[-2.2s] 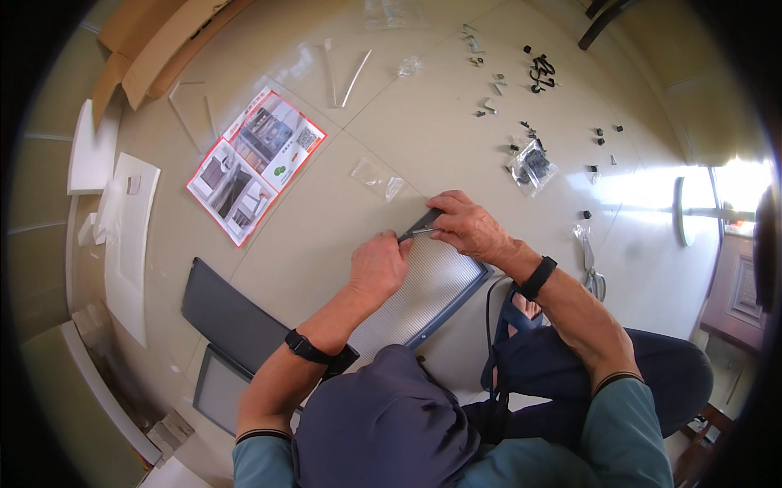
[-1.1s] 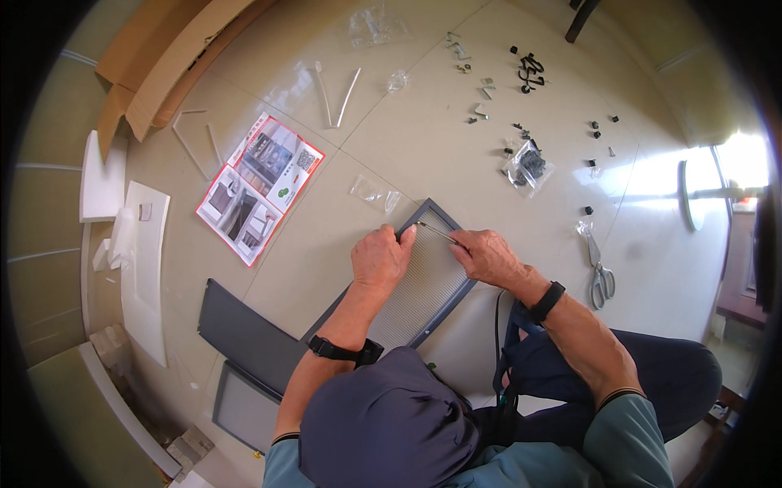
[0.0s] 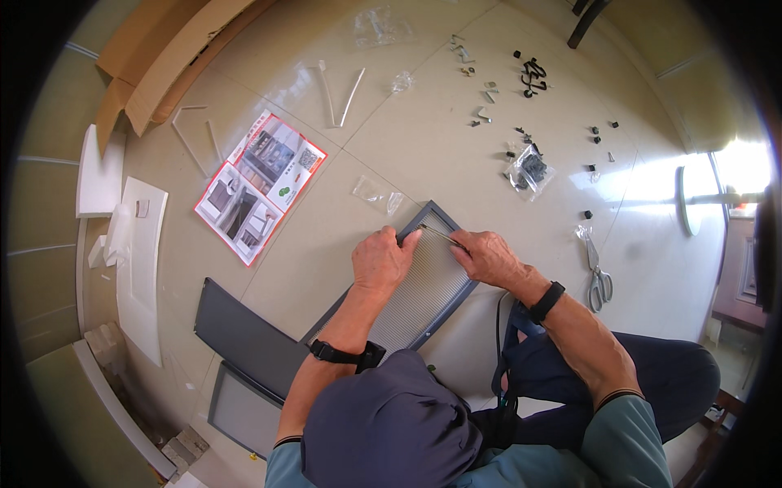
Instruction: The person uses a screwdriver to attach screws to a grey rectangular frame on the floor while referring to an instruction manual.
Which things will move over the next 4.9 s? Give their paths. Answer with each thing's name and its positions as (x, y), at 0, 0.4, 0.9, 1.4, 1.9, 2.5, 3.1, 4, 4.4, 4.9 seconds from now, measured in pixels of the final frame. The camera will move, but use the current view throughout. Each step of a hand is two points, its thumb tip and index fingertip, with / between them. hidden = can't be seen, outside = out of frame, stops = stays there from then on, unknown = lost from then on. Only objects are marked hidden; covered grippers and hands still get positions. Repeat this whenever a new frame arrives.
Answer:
red-handled screwdriver: (458, 244) (458, 244) (459, 244) (459, 234) (456, 234) (444, 234) (440, 236) (437, 234) stops
left hand: (416, 233)/(392, 246) (416, 232)/(392, 245) (415, 232)/(391, 247) (415, 232)/(389, 249) (409, 232)/(387, 246) (396, 221)/(382, 238) stops
right hand: (455, 251)/(455, 240) (457, 251)/(457, 241) (457, 250)/(455, 242) (462, 242)/(458, 234) (460, 241)/(456, 233) (447, 239)/(447, 241) (439, 240)/(445, 245) (436, 241)/(442, 238) (434, 233)/(441, 234) (425, 231)/(439, 233)

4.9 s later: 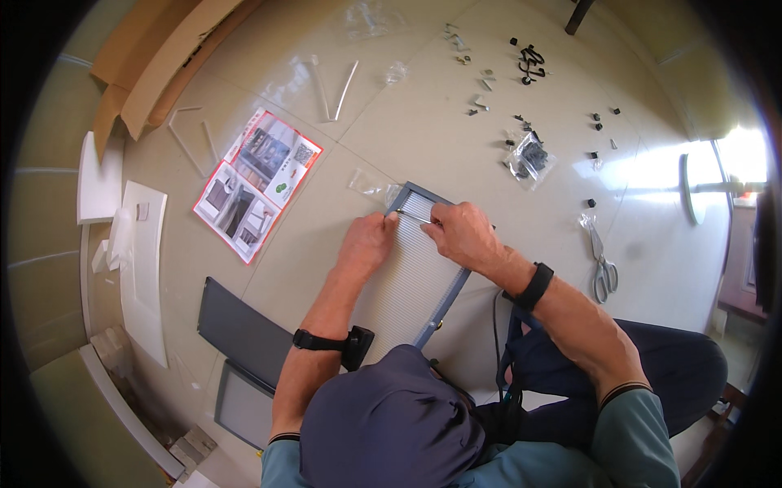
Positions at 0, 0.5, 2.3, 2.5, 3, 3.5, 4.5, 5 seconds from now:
red-handled screwdriver: (431, 223) (427, 229) (419, 231) (419, 237) (418, 229) (412, 223) (417, 219) (426, 225)
right hand: (424, 223)/(438, 224) (423, 227)/(435, 241) (423, 245)/(429, 237) (415, 246)/(420, 244) (418, 231)/(428, 228) (416, 225)/(424, 233) (419, 224)/(428, 220) (426, 202)/(424, 223)

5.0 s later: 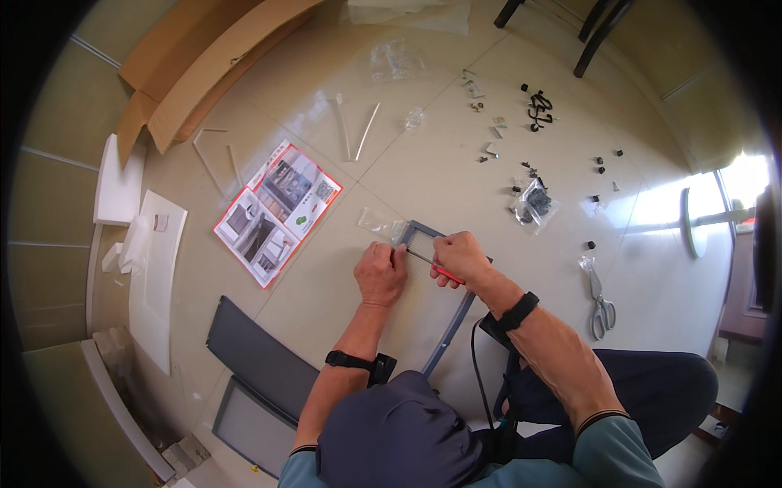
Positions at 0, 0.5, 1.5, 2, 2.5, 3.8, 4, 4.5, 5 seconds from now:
grey rectangular frame with ribbed translucent panel: (411, 311) (410, 312) (416, 310) (413, 309) (413, 303) (422, 319) stops
red-handled screwdriver: (435, 265) (430, 259) (497, 229) (505, 251) (496, 254) (494, 195) (510, 187) (504, 152) (491, 115)
left hand: (401, 248)/(391, 257) (400, 247)/(391, 256) (391, 253)/(383, 263) (372, 311)/(361, 310) (367, 310)/(356, 310) (423, 361)/(433, 366) (443, 362)/(454, 365) (335, 282)/(333, 276) (341, 300)/(339, 296)
right hand: (436, 243)/(433, 263) (432, 256)/(438, 269) (492, 233)/(492, 241) (498, 251)/(496, 263) (485, 253)/(486, 261) (489, 201)/(493, 207) (507, 192)/(507, 201) (497, 159)/(499, 162) (484, 118)/(486, 115)

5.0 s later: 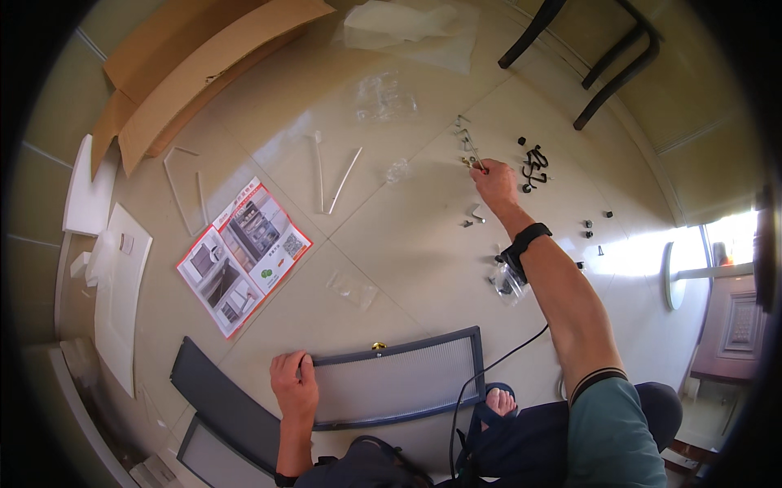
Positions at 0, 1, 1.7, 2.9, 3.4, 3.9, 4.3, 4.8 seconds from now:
grey rectangular frame with ribbed translucent panel: (389, 382) (390, 383) (381, 391) (381, 391) (385, 394) (386, 392) (384, 413) (360, 401)
red-handled screwdriver: (481, 168) (440, 234) (374, 364) (364, 402) (416, 351) (440, 332) (421, 348) (445, 330)
left hand: (306, 359)/(304, 355) (324, 363)/(319, 353) (351, 366)/(352, 368) (349, 387)/(357, 395) (361, 354)/(360, 339) (364, 343)/(360, 341) (363, 366)/(360, 363) (325, 365)/(321, 374)
right hand: (473, 172)/(475, 168) (431, 247)/(434, 249) (358, 373)/(362, 380) (364, 407)/(369, 402) (405, 360)/(409, 358) (426, 339)/(429, 345) (411, 360)/(417, 366) (429, 343)/(433, 346)

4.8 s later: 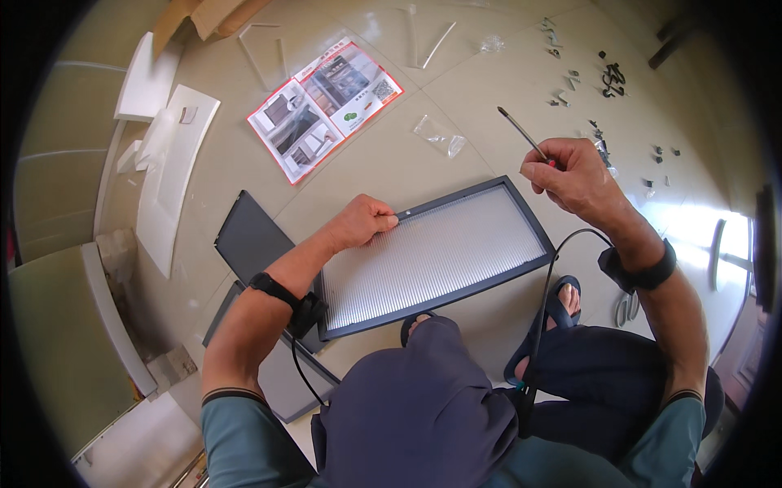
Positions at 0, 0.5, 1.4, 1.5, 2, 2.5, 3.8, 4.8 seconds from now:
grey rectangular frame with ribbed translucent panel: (430, 259) (426, 249) (476, 307) (477, 306) (498, 315) (497, 286) (441, 209) (435, 300)
red-handled screwdriver: (546, 160) (528, 169) (534, 216) (541, 225) (547, 249) (553, 208) (584, 95) (505, 219)
left hand: (395, 220)/(389, 231) (392, 212)/(390, 221) (444, 277)/(437, 281) (440, 277)/(436, 280) (475, 286)/(484, 268) (499, 235)/(499, 227) (421, 149)/(419, 158) (448, 246)/(447, 257)
right hand: (530, 170)/(530, 181) (513, 179)/(517, 189) (526, 226)/(531, 229) (536, 235)/(540, 238) (539, 257)/(539, 255) (546, 217)/(547, 215) (558, 98)/(557, 103) (499, 228)/(502, 226)

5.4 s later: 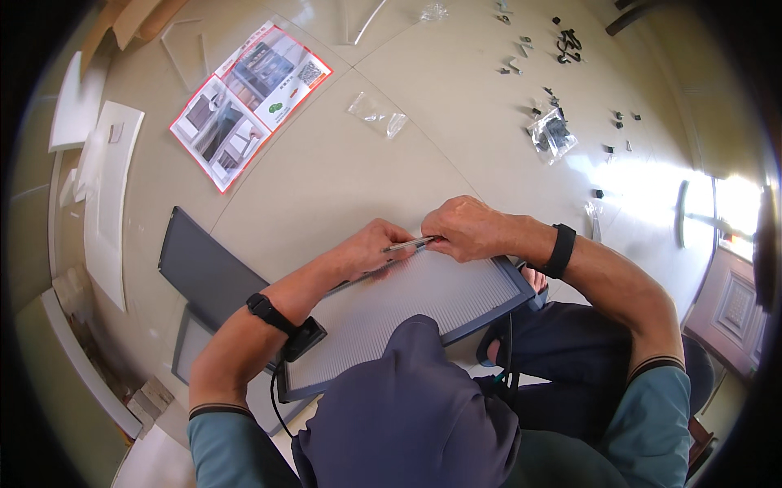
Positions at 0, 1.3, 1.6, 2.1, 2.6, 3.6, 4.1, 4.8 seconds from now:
grey rectangular frame with ribbed translucent panel: (403, 311) (405, 305) (404, 304) (402, 307) (405, 306) (414, 301) stops
red-handled screwdriver: (431, 239) (426, 233) (428, 227) (436, 226) (436, 225) (485, 237) (459, 263) (453, 264)
left hand: (416, 249)/(413, 261) (417, 251)/(413, 262) (423, 254)/(415, 253) (427, 260)/(419, 255) (428, 260)/(420, 253) (424, 250)/(413, 261) stops
right hand: (435, 250)/(445, 242) (429, 247)/(434, 234) (430, 248)/(437, 231) (436, 256)/(448, 237) (437, 253)/(450, 236) (497, 254)/(476, 238) (480, 290)/(459, 260) (463, 289)/(451, 259)

